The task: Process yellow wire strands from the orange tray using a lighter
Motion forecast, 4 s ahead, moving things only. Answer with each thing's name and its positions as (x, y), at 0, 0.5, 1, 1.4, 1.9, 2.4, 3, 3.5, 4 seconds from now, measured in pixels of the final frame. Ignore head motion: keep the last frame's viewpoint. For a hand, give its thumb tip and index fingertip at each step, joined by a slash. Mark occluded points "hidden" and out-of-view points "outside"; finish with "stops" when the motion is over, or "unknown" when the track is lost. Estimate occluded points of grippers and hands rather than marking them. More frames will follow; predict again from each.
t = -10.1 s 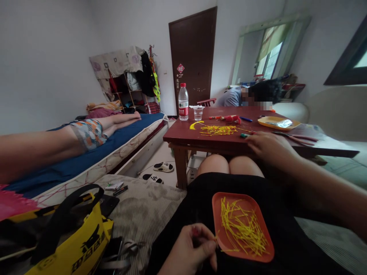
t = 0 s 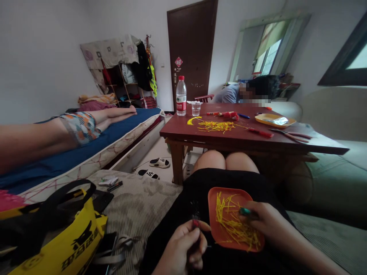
green lighter: (248, 212) (245, 226) (234, 230) (233, 233) (232, 237) (232, 235) (230, 234) stops
small red wired component: (196, 222) (197, 230) (201, 235) (204, 238) (205, 241) (202, 235) (197, 229) stops
single yellow wire strand: hidden hidden hidden (211, 242) (211, 241) (210, 240) (209, 236) stops
left hand: (202, 228)/(207, 230) (204, 232)/(203, 241) (212, 244)/(210, 246) (214, 254)/(216, 252) (215, 265)/(217, 257) (210, 241)/(207, 245) (206, 232)/(201, 238) stops
right hand: (243, 218)/(249, 225) (224, 236)/(229, 238) (214, 235)/(218, 242) (212, 240)/(212, 244) (212, 241)/(215, 252) (212, 238)/(216, 249) (211, 234)/(215, 246) (210, 237)/(209, 242) (207, 236)/(211, 243)

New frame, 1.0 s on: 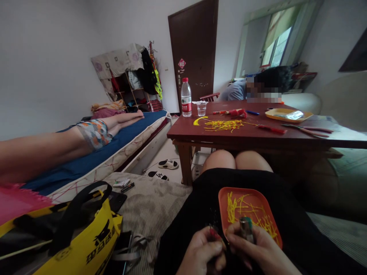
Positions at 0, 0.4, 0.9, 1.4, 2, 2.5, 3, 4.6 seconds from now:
green lighter: (247, 229) (246, 232) (246, 236) (245, 235) (243, 234) (243, 235) (241, 234) (249, 258)
small red wired component: (213, 233) (216, 236) (217, 240) (214, 234) (209, 228) stops
single yellow wire strand: hidden (224, 240) (223, 239) (222, 239) (221, 235) (220, 232) (221, 232) hidden
left hand: (225, 242)/(223, 245) (227, 252)/(229, 251) (228, 263)/(230, 256) (223, 239)/(220, 244) (218, 231)/(214, 237) (218, 231)/(215, 236) (217, 232)/(215, 237) (221, 236)/(219, 243)
right hand: (226, 233)/(231, 241) (224, 239)/(225, 243) (225, 240)/(228, 251) (225, 236)/(229, 248) (224, 233)/(228, 245) (222, 235)/(221, 241) (219, 235)/(224, 241) (225, 248)/(220, 237)

